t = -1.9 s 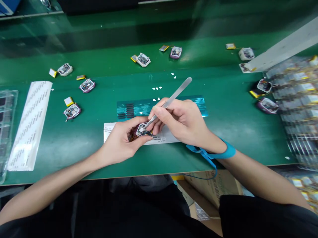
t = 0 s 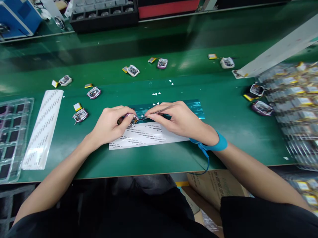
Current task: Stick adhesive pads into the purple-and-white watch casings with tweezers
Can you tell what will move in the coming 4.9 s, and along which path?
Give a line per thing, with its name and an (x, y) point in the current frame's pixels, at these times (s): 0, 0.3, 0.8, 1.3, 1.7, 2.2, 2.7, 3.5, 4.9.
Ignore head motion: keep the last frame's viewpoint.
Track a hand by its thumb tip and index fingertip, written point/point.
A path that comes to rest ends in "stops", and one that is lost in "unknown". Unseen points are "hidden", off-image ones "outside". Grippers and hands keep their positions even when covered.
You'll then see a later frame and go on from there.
metal tweezers: (159, 111) (159, 112) (170, 113) (175, 126) (164, 140) (165, 142) (165, 141) (171, 124) (162, 134)
purple-and-white watch casing with battery: (131, 119) (135, 124) (138, 128) (124, 103) (125, 109) (127, 111) (127, 110) (130, 111) (72, 75)
white watch casing with battery: (133, 71) (133, 71) (133, 71) (133, 71) (133, 71) (133, 71) (133, 71) (133, 71) (106, 73)
left hand: (134, 116)/(137, 118) (137, 124)/(139, 127) (142, 127)/(144, 129) (127, 102)/(123, 105) (132, 111)/(125, 116) (133, 114)/(127, 119) (135, 112)/(127, 118) (144, 112)/(132, 117) (106, 75)/(103, 72)
right hand: (148, 117)/(146, 122) (149, 117)/(144, 121) (155, 113)/(146, 112) (159, 118)/(145, 118) (152, 128)/(142, 126) (150, 130)/(142, 128) (151, 130)/(140, 130) (153, 123)/(139, 121) (152, 126)/(144, 121)

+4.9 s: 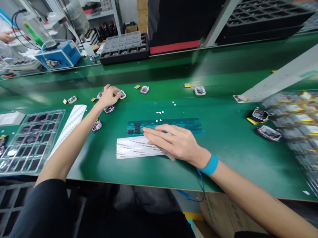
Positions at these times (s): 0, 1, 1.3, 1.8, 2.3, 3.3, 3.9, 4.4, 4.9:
metal tweezers: (160, 147) (160, 147) (159, 148) (162, 151) (167, 152) (164, 145) (159, 155) (163, 146) (184, 119)
white watch casing with battery: (121, 95) (139, 134) (139, 134) (141, 136) (142, 140) (141, 139) (142, 139) (139, 142) (153, 151)
left hand: (121, 96)/(119, 93) (147, 134)/(142, 132) (146, 134)/(141, 132) (147, 137)/(147, 133) (148, 140)/(149, 137) (148, 137)/(146, 136) (148, 141)/(144, 139) (145, 142)/(142, 143) (154, 152)/(158, 151)
right hand: (152, 140)/(146, 135) (150, 138)/(147, 134) (154, 138)/(146, 136) (154, 138)/(148, 139) (155, 138)/(147, 135) (158, 135)/(148, 134) (154, 140)/(149, 136) (146, 141)/(145, 139) (183, 98)/(165, 126)

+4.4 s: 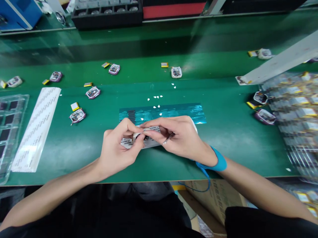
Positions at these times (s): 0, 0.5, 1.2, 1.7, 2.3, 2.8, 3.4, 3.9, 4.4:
metal tweezers: (168, 138) (196, 102) (175, 120) (180, 107) (175, 114) (173, 115) (176, 118) (164, 114) (154, 109)
white watch casing with battery: (139, 137) (155, 145) (152, 141) (153, 141) (149, 138) (149, 139) (148, 139) (125, 114) (125, 119)
white printed adhesive pad sheet: (154, 134) (151, 134) (147, 136) stops
left hand: (143, 134)/(141, 137) (153, 145)/(159, 143) (149, 142)/(158, 139) (151, 141)/(158, 140) (153, 145)/(158, 137) (154, 144)/(159, 136) (149, 138)/(158, 138) (123, 112)/(128, 112) (126, 117)/(130, 119)
right hand: (146, 133)/(143, 130) (201, 72)/(169, 113) (163, 129)/(166, 131) (169, 113)/(169, 117) (155, 123)/(158, 132) (154, 121)/(157, 132) (156, 123)/(156, 131) (152, 118)/(147, 125) (146, 112)/(137, 111)

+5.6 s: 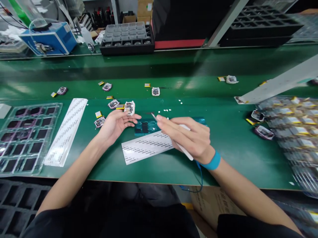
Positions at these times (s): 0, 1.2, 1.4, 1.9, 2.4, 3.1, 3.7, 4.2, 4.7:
metal tweezers: (173, 138) (160, 148) (161, 147) (168, 140) (171, 147) (173, 143) (176, 138) (175, 144) (168, 151)
white watch casing with battery: (130, 108) (138, 119) (138, 119) (140, 120) (140, 124) (141, 125) (141, 123) (140, 121) (127, 106)
left hand: (132, 110)/(134, 114) (143, 121)/(136, 123) (144, 120)/(138, 119) (146, 120)/(138, 119) (148, 125)/(137, 124) (146, 126)/(137, 125) (145, 124)/(143, 117) (146, 122)/(141, 114) unknown
right hand: (167, 130)/(156, 124) (154, 138)/(142, 138) (154, 137)/(142, 135) (158, 135)/(146, 129) (160, 139)/(147, 136) (162, 139)/(147, 135) (160, 134)/(150, 132) (162, 135)/(152, 132) (161, 141)/(152, 139)

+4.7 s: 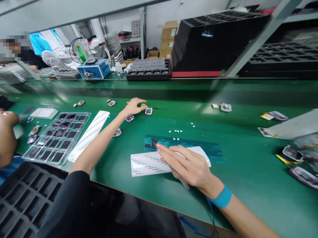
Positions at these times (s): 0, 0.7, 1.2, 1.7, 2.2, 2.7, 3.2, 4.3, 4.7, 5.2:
metal tweezers: (173, 168) (173, 168) (172, 168) (178, 157) (178, 158) (175, 156) (173, 159) (169, 163) (173, 161) (176, 165)
white watch casing with battery: (142, 121) (132, 106) stops
purple-and-white watch casing with battery: (112, 103) (112, 103) (110, 101) (133, 104) (168, 142) (162, 141) (160, 140) (158, 142) (160, 143) (160, 145)
white watch casing with battery: (149, 111) (147, 127) (151, 128) stops
right hand: (167, 157)/(159, 154) (165, 155)/(158, 152) (164, 157)/(158, 152) (172, 147)/(165, 149) (169, 146)/(163, 142) (168, 145)/(168, 148) (167, 146)/(164, 143) (173, 150)/(162, 146) (171, 145)/(164, 143) (170, 148)/(162, 144)

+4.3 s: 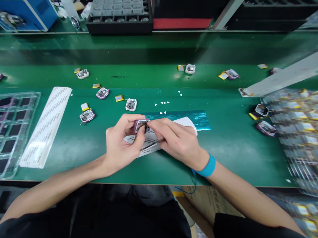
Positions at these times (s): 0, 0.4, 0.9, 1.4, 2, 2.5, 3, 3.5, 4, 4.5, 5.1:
metal tweezers: (157, 143) (162, 141) (166, 146) (163, 149) (168, 134) (165, 131) (160, 134) (152, 141) (157, 122) (198, 110) (189, 125)
purple-and-white watch casing with battery: (142, 126) (143, 126) (145, 131) (144, 131) (144, 129) (143, 127) (144, 129) (142, 127) (145, 129) (160, 149) (158, 151)
left hand: (144, 128)/(145, 119) (149, 128)/(147, 122) (150, 131)/(151, 127) (154, 129)/(153, 128) (150, 125)/(151, 123) (150, 126)/(147, 121) (150, 127)/(142, 122) (150, 127)/(143, 126) (151, 129)/(146, 125) (159, 149)/(165, 147) (156, 151)/(161, 149)
right hand: (161, 127)/(147, 125) (157, 123)/(149, 121) (157, 126)/(147, 124) (159, 127)/(149, 123) (160, 117)/(153, 115) (157, 121)/(147, 120) (160, 121)/(149, 121) (155, 128)/(145, 121) (149, 125)/(150, 124) (200, 96)/(183, 123) (185, 119)/(176, 127)

